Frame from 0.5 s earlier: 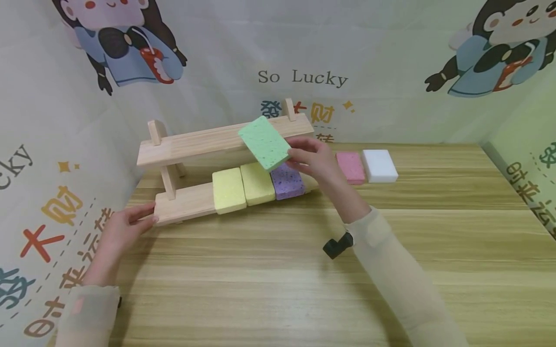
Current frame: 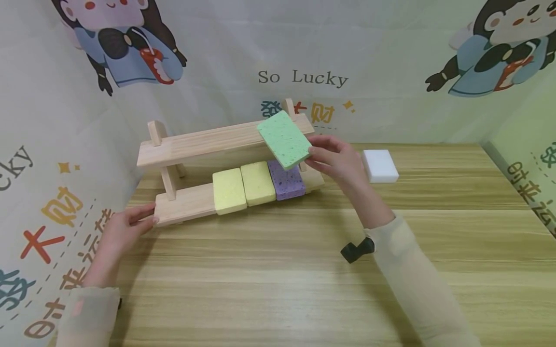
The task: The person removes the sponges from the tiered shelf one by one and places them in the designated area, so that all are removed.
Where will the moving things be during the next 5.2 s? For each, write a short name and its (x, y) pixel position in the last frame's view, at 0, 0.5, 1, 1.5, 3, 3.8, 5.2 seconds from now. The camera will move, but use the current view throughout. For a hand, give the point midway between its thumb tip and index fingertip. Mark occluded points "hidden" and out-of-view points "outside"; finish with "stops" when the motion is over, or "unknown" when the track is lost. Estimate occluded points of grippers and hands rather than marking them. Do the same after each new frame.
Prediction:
green sponge: (284, 139) (307, 141) (330, 139) (351, 138) (408, 136) (423, 139) hidden
right hand: (300, 147) (320, 149) (340, 150) (360, 149) (412, 149) (422, 152) unknown

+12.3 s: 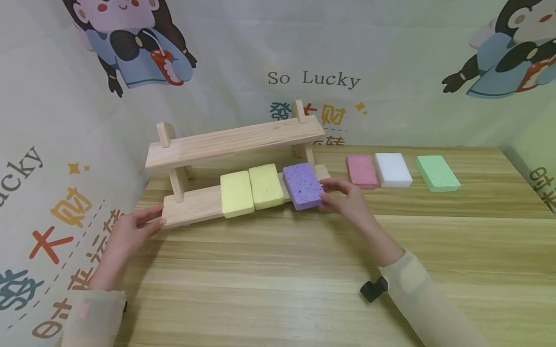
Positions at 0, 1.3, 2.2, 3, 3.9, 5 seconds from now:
purple sponge: (303, 185) (333, 195) (359, 197) (372, 209) stops
right hand: (312, 188) (340, 198) (364, 202) (374, 211) (370, 218) (365, 198)

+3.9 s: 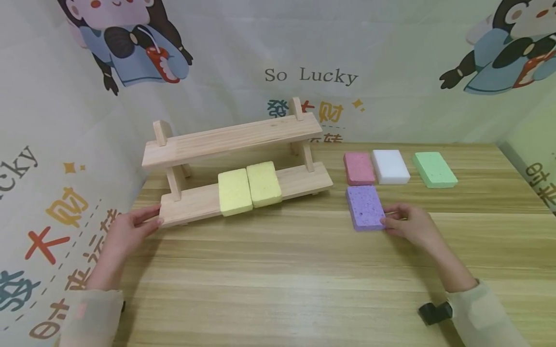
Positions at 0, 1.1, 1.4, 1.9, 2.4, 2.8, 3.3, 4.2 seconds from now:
right hand: (368, 215) (363, 195) (352, 191) (335, 185) (312, 183) (297, 185) (283, 187) (270, 188)

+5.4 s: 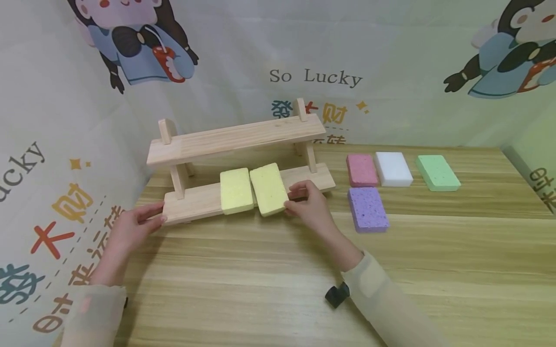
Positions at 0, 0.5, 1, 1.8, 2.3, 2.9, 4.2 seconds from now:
yellow sponge: (269, 189) (276, 193) (284, 196) (309, 195) (340, 195) (377, 197) (408, 206)
right hand: (280, 195) (286, 200) (294, 203) (319, 203) (344, 204) (378, 207) (405, 214)

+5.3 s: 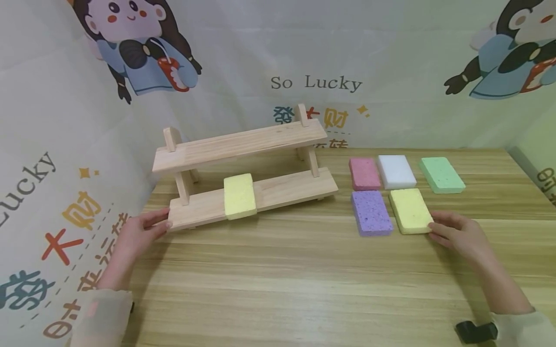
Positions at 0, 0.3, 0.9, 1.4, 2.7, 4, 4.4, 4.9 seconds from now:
right hand: (410, 216) (413, 217) (412, 214) (406, 205) (346, 195) (275, 197) (261, 197) (248, 197)

